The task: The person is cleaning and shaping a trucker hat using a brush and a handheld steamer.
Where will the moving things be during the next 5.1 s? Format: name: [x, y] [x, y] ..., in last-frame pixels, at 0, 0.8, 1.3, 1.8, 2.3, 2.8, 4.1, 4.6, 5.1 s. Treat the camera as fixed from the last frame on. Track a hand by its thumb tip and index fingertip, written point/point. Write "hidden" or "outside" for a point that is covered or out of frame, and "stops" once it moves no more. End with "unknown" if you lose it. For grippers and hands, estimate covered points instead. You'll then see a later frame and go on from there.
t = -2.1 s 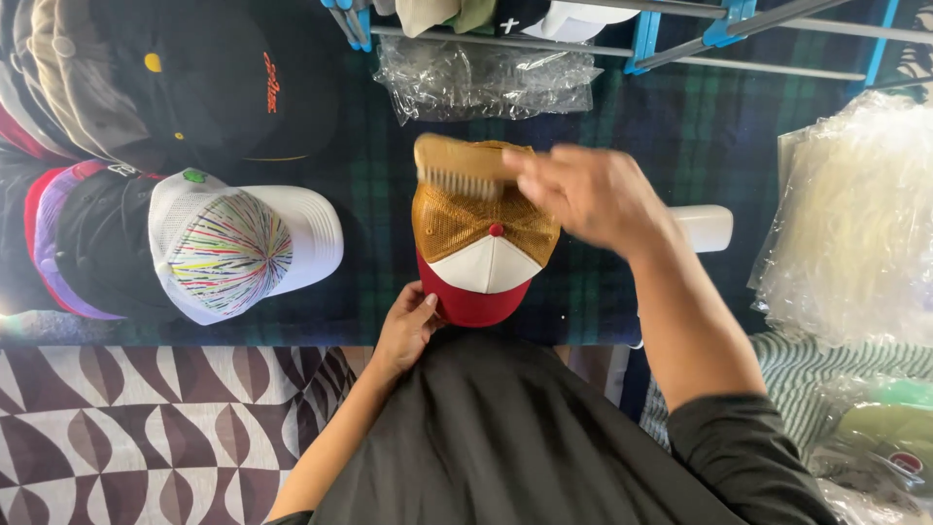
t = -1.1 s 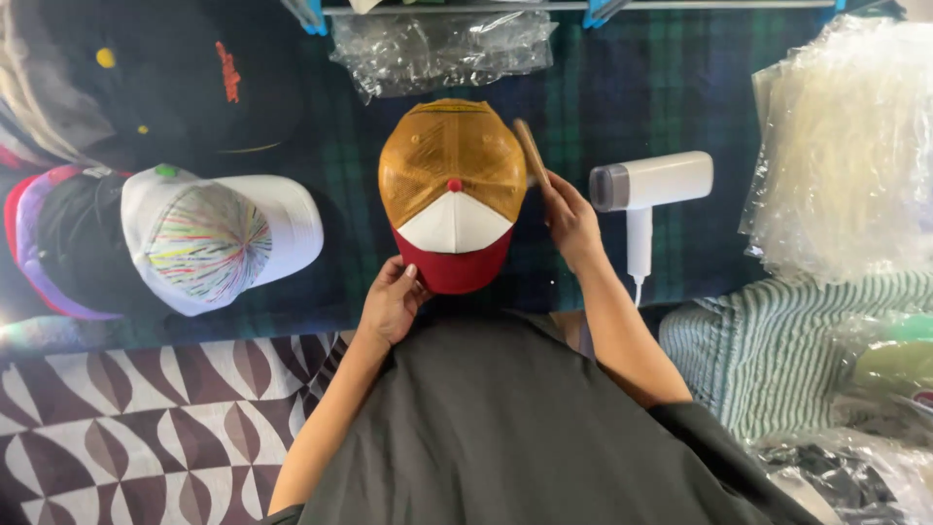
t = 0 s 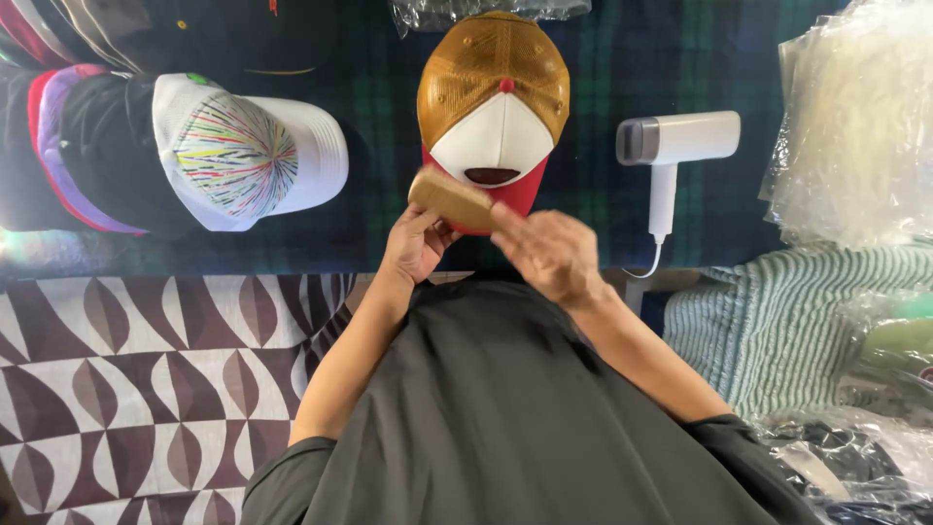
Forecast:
wooden cleaning brush: [478, 213] [464, 247] [536, 225] [612, 122] [578, 154] [554, 142] [568, 43] [595, 163] [588, 170]
left hand: [438, 205]/[435, 199] [397, 193]/[426, 204] [429, 201]/[434, 203] [429, 200]/[435, 202] [432, 196]/[439, 196] [414, 170]/[403, 153] [453, 1]/[476, 15] [453, 9]/[475, 15] [427, 45]/[440, 31]
right hand: [501, 238]/[492, 210] [478, 262]/[468, 238] [548, 240]/[558, 218] [619, 151]/[635, 124] [588, 180]/[595, 156] [571, 166]/[577, 136] [594, 44]/[575, 61] [610, 165]/[600, 176] [587, 173]/[614, 157]

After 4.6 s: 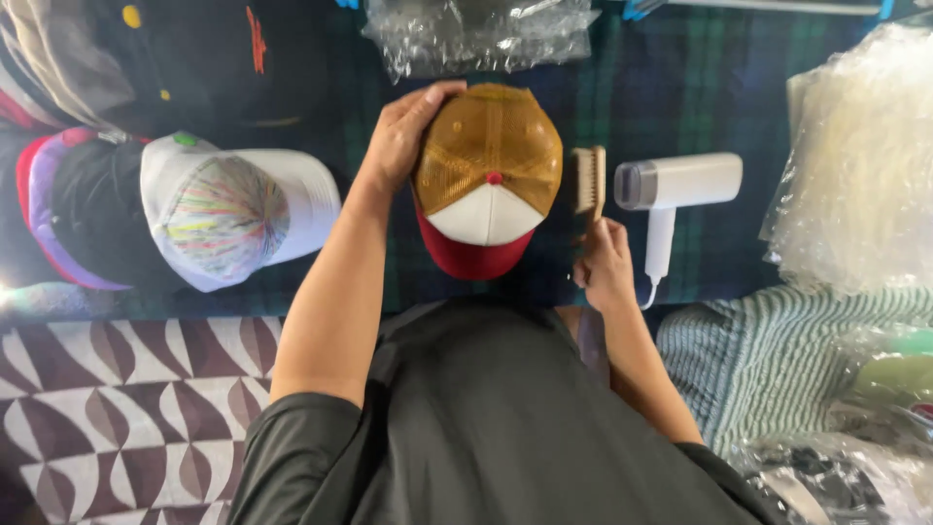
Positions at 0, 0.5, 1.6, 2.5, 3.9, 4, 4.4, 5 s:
white handheld steamer: [674, 190] [674, 190] [672, 190] [469, 233] [505, 88] [504, 59] [525, 71] [507, 7]
left hand: [441, 91]/[464, 89] [414, 131]/[428, 109] [372, 213]/[369, 182] [534, 302]/[520, 245] [453, 145]/[421, 116] [469, 119]/[421, 85] [482, 137]/[443, 91] [458, 52]/[442, 20]
right hand: [605, 219]/[596, 225] [582, 225]/[609, 210] [648, 223]/[685, 206] [535, 296]/[512, 285] [469, 194]/[558, 133] stops

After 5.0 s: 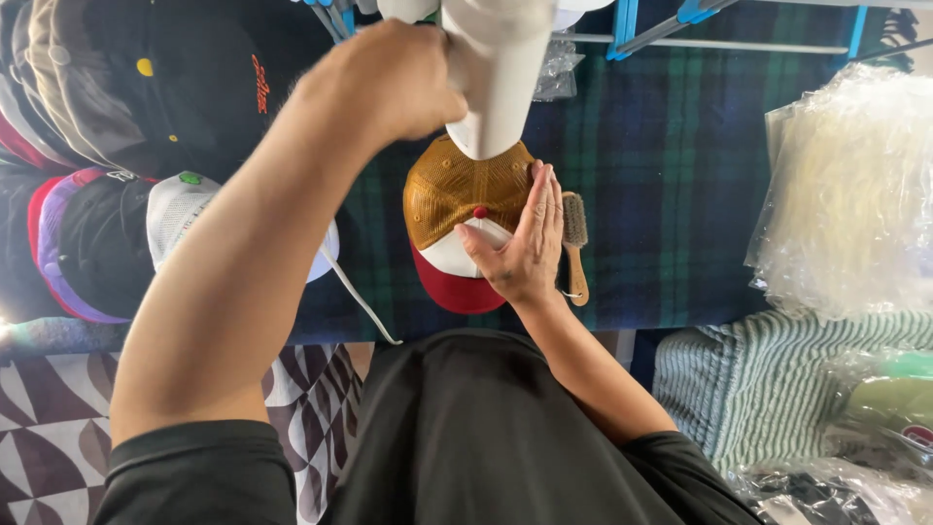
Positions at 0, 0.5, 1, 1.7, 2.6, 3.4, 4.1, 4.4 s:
white handheld steamer: [493, 66] [357, 110] [347, 200] [483, 75] [333, 197] [421, 192] [350, 259] [346, 227]
left hand: [448, 108]/[433, 77] [343, 148]/[333, 152] [361, 246]/[327, 255] [444, 110]/[424, 108] [340, 237]/[338, 240] [417, 244]/[370, 237] [370, 284]/[370, 299] [360, 257]/[360, 259]
right hand: [461, 229]/[544, 173] [472, 229]/[546, 170] [458, 231]/[530, 175] [467, 231]/[529, 176] [478, 226]/[536, 176] [475, 227]/[524, 174] [506, 217]/[530, 178] [507, 215]/[511, 202]

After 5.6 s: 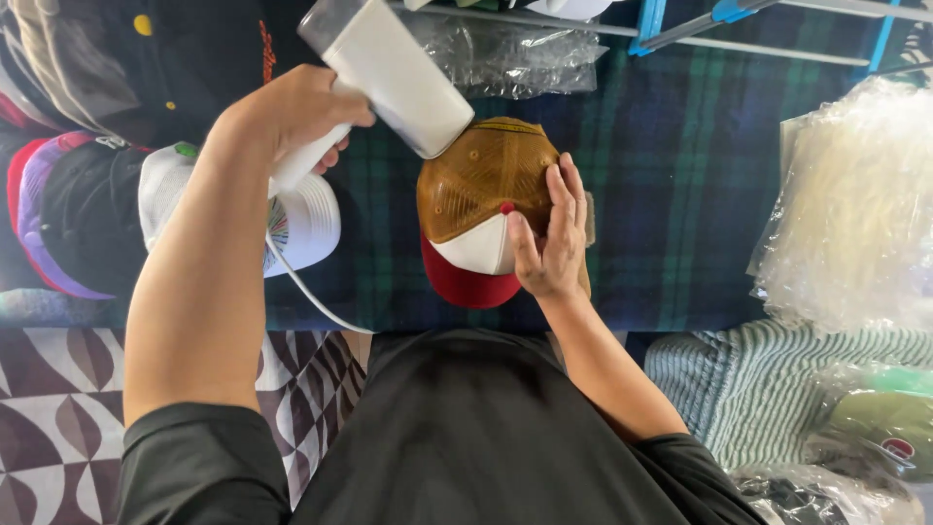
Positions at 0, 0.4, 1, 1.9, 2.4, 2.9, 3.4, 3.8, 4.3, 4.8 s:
white handheld steamer: [382, 85] [494, 107] [371, 95] [403, 184] [383, 203] [588, 295] [619, 241] [609, 129] [602, 171] [625, 148]
left hand: [364, 117]/[351, 113] [463, 166]/[413, 137] [357, 132]/[344, 141] [420, 229]/[372, 240] [395, 263]/[340, 249] [579, 370]/[563, 330] [448, 156]/[450, 120] [465, 117]/[488, 122] [503, 114]/[521, 123] [493, 109]/[510, 121]
right hand: [519, 216]/[553, 168] [505, 217]/[548, 168] [514, 219]/[560, 173] [506, 218]/[555, 173] [511, 217]/[553, 174] [518, 392]/[532, 325] [607, 293]/[628, 259] [603, 186]/[623, 149] [602, 239]/[639, 205] [634, 175]/[629, 185]

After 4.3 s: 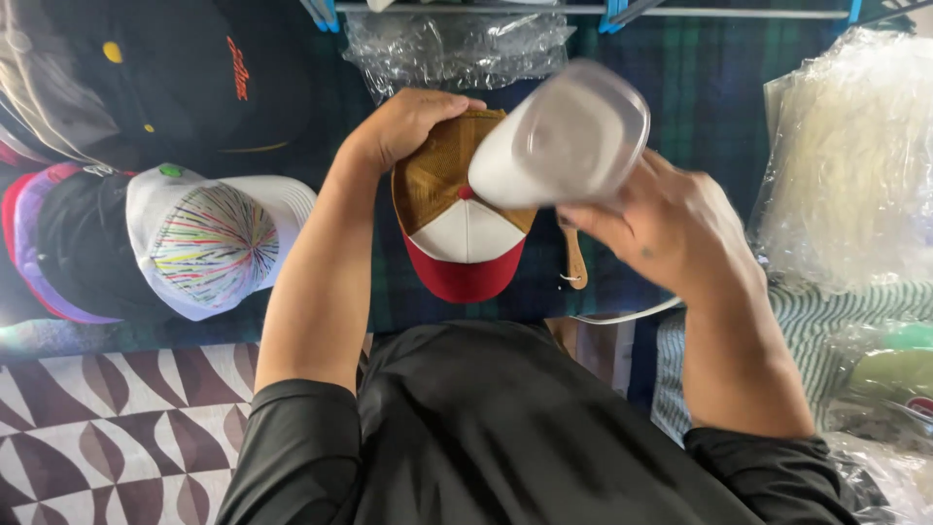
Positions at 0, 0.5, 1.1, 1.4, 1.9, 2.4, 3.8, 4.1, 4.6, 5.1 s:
white handheld steamer: [561, 146] [595, 124] [585, 123] [589, 147] [614, 195] [582, 95] [593, 179] [589, 79] [597, 202] [609, 131]
right hand: [569, 214]/[603, 176] [607, 150]/[605, 161] [583, 186]/[597, 166] [587, 211]/[602, 192] [615, 236]/[614, 201] [599, 113]/[597, 129] [591, 241]/[596, 245] [607, 100]/[605, 100] [602, 224]/[591, 230] [618, 157]/[608, 166]

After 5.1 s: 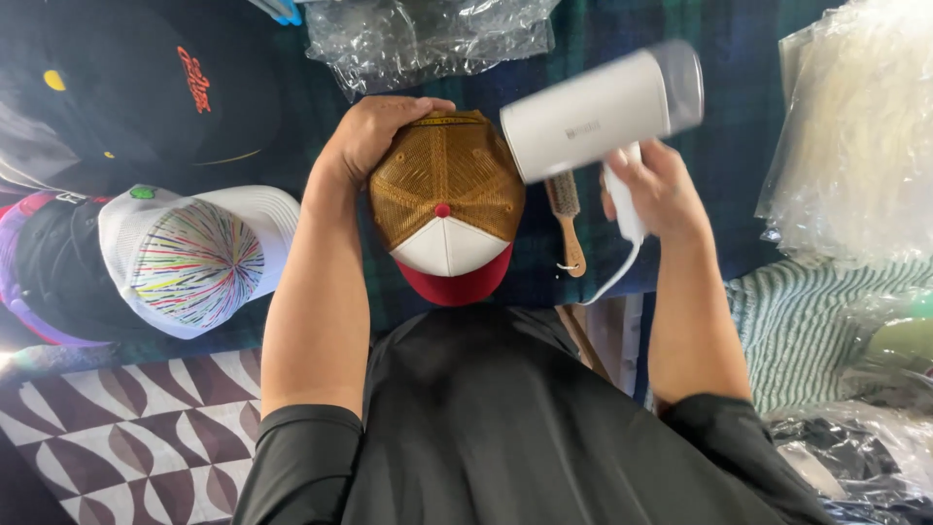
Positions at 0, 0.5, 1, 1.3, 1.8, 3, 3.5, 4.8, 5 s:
white handheld steamer: [602, 120] [586, 152] [591, 202] [539, 148] [504, 106] [588, 152] [617, 221] [588, 115] [614, 202]
left hand: [429, 102]/[451, 111] [428, 103]/[450, 109] [431, 105]/[453, 112] [430, 104]/[451, 107] [433, 114]/[452, 114] [429, 104]/[451, 112] [384, 126]/[403, 110] [354, 175]/[371, 145] [354, 177]/[371, 146]
right hand: [611, 149]/[603, 156] [598, 173]/[591, 183] [583, 255]/[602, 219] [535, 222]/[568, 195] [508, 177]/[537, 142] [585, 218]/[595, 193] [607, 265]/[616, 243] [595, 144]/[594, 148] [611, 227]/[600, 234]

